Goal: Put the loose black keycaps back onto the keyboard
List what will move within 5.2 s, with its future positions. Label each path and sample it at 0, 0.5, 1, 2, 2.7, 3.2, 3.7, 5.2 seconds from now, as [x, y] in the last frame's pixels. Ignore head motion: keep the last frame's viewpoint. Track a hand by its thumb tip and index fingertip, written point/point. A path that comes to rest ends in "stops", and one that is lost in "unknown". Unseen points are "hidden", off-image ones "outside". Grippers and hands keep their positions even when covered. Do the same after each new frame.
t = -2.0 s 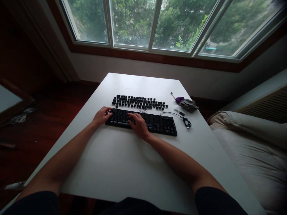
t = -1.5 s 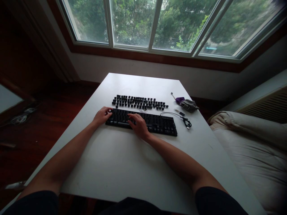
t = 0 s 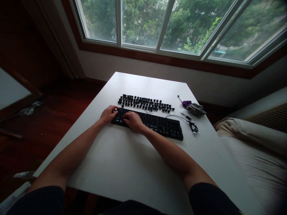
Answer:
black keycap: [122, 106] [122, 106] [122, 106] [123, 103] [123, 105] [122, 106] [121, 109] [123, 117]
left hand: [117, 112]/[119, 109] [117, 112]/[119, 109] [117, 111]/[119, 109] [123, 105]/[124, 102] [124, 107]/[124, 106] [123, 107]/[124, 105] [120, 110]/[123, 108] [121, 120]/[124, 119]
right hand: [125, 119]/[124, 119] [124, 120]/[124, 119] [122, 124]/[122, 121] [129, 143]/[129, 142] stops

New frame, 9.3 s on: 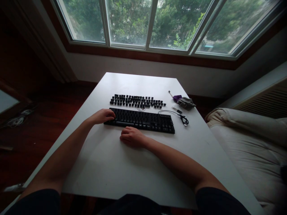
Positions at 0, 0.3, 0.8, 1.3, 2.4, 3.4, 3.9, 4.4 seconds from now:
right hand: [122, 140]/[122, 140] [122, 141]/[122, 140] [122, 140]/[122, 140] [122, 140]/[122, 140] [122, 141]/[123, 140] [142, 119]/[143, 113] [141, 119]/[142, 114] [131, 125]/[130, 124]

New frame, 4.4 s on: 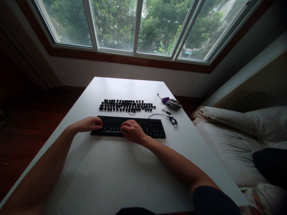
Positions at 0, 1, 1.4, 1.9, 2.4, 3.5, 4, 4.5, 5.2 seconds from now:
black keycap: [101, 125] [102, 122] [103, 125] [100, 127] [100, 127] [101, 129] [102, 127] [105, 127] [107, 127]
left hand: [102, 128]/[101, 128] [102, 122]/[103, 124] [101, 116]/[101, 118] [100, 118]/[100, 116] stops
right hand: [122, 131]/[121, 130] [102, 125]/[103, 123] [104, 125]/[105, 124] [100, 129]/[101, 129] [100, 128]/[100, 129] [101, 131]/[102, 132] [104, 130]/[105, 130] [105, 130]/[107, 129] [109, 130]/[108, 128]

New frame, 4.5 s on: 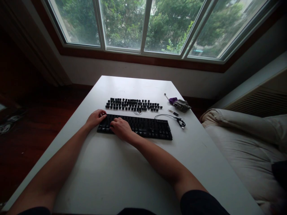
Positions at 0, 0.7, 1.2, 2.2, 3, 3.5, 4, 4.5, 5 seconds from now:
black keycap: [111, 125] [113, 125] [117, 125] [116, 124] [117, 125] [117, 125] [117, 124] [116, 125] [115, 125]
right hand: [111, 128]/[113, 127] [115, 128]/[114, 127] [117, 129]/[118, 127] [117, 128]/[117, 127] [117, 126]/[118, 127] [117, 127]/[118, 126] [117, 128]/[118, 127] [117, 128]/[117, 127] [115, 126]/[116, 124]

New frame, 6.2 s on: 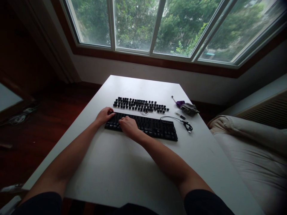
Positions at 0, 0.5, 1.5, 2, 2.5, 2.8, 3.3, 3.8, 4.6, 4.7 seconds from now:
black keycap: [119, 122] [123, 124] [127, 124] [127, 125] [127, 125] [126, 125] [127, 125] [126, 124] [123, 124] [123, 124]
right hand: [121, 125]/[121, 126] [124, 126]/[125, 127] [127, 127]/[128, 127] [127, 127]/[128, 127] [126, 128]/[128, 127] [126, 128]/[128, 127] [126, 127]/[127, 126] [127, 126]/[127, 125] [124, 125]/[123, 125] [123, 127]/[123, 125]

